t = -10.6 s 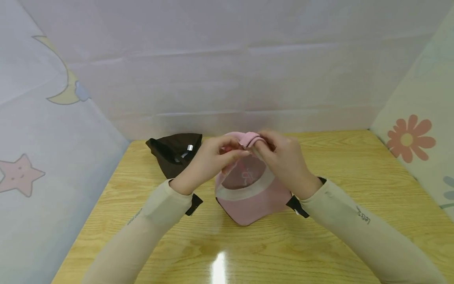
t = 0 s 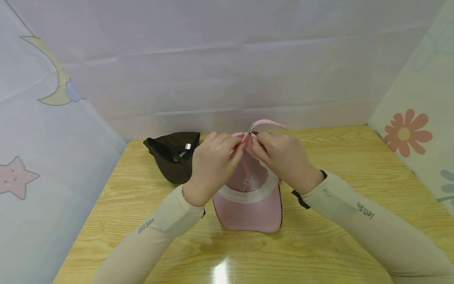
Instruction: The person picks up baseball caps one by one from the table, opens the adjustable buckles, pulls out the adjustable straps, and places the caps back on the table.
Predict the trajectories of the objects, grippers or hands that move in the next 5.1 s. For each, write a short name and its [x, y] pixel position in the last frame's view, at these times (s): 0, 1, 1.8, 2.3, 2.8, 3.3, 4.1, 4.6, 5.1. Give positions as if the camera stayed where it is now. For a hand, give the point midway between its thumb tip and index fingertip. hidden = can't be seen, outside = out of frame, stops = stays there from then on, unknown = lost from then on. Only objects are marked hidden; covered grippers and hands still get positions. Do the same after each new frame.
left hand: [246, 140] [242, 147] [237, 151] [232, 152] [230, 152] [221, 140] [219, 123] [222, 118] [215, 122]
right hand: [263, 146] [273, 143] [277, 140] [281, 140] [282, 140] [286, 141] [281, 163] [283, 174] [281, 188]

